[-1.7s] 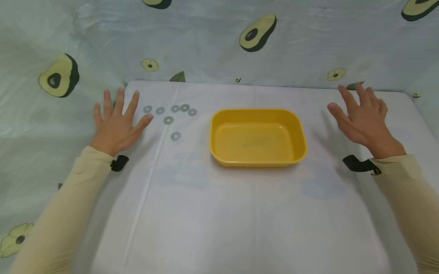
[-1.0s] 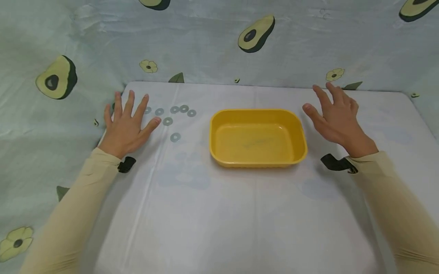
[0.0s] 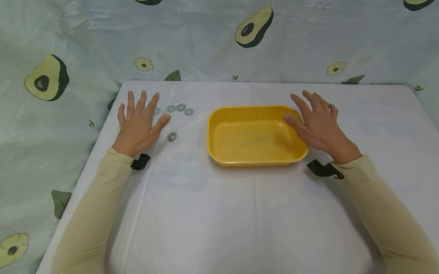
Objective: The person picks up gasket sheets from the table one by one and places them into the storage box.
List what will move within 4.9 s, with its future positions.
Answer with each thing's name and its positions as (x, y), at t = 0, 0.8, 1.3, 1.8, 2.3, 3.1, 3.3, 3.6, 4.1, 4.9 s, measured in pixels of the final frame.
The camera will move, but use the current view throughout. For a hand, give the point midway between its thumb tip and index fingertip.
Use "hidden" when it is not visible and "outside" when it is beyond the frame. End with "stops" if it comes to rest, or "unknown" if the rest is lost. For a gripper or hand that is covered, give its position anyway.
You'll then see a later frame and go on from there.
right hand: (285, 106) (288, 107) (285, 113) (293, 117) (296, 120) stops

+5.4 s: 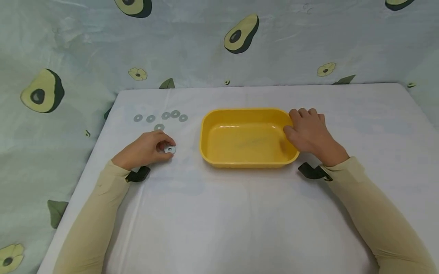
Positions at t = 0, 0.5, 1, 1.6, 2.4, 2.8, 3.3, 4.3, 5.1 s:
silver metal washer: (170, 149) (168, 146) (171, 132) (193, 126) (230, 119) (246, 122) (263, 131) (272, 145) (273, 155)
left hand: (171, 152) (168, 148) (171, 136) (192, 128) (229, 123) (246, 127) (262, 134) (272, 148) (273, 157)

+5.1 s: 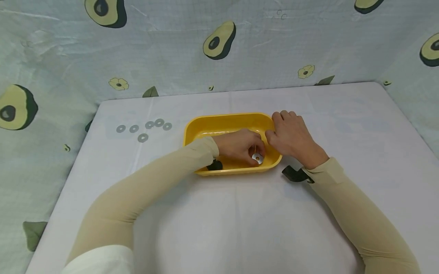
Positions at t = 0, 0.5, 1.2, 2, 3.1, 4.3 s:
left hand: (257, 161) (257, 162) (249, 155) (207, 129) (158, 119) (143, 133)

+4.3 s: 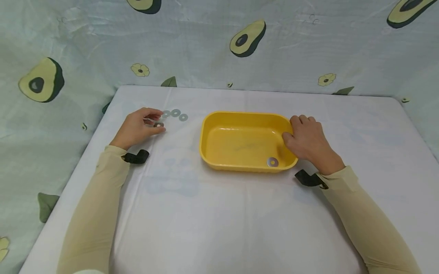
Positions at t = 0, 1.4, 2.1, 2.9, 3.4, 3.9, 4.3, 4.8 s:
silver metal washer: (158, 125) (159, 126) (158, 127) (158, 128) (159, 126) (162, 126) (166, 126) (174, 124)
left hand: (161, 122) (161, 125) (159, 128) (159, 129) (160, 126) (163, 125) (165, 125) (174, 123)

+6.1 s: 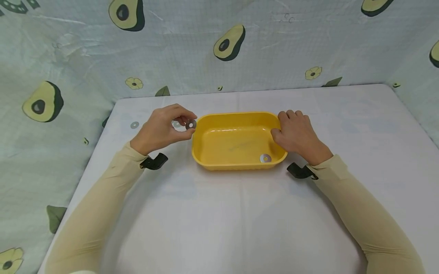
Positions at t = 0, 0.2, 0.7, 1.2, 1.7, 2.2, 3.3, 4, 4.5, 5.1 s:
silver metal washer: (191, 125) (195, 124) (216, 125) (232, 132) (244, 139) (251, 148) (253, 158) stops
left hand: (192, 126) (197, 126) (216, 127) (233, 135) (244, 141) (251, 149) (255, 159) (253, 152) (243, 142) (226, 129)

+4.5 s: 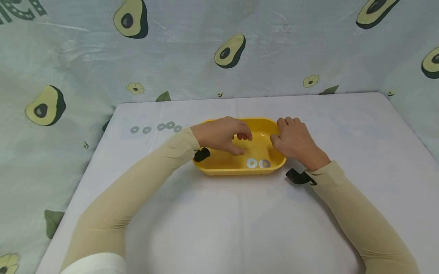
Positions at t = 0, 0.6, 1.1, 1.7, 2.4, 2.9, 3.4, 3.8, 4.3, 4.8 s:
left hand: (243, 147) (227, 134) (206, 125) (180, 122) (166, 125) (160, 123) (150, 125) (138, 124) (134, 126) (134, 125)

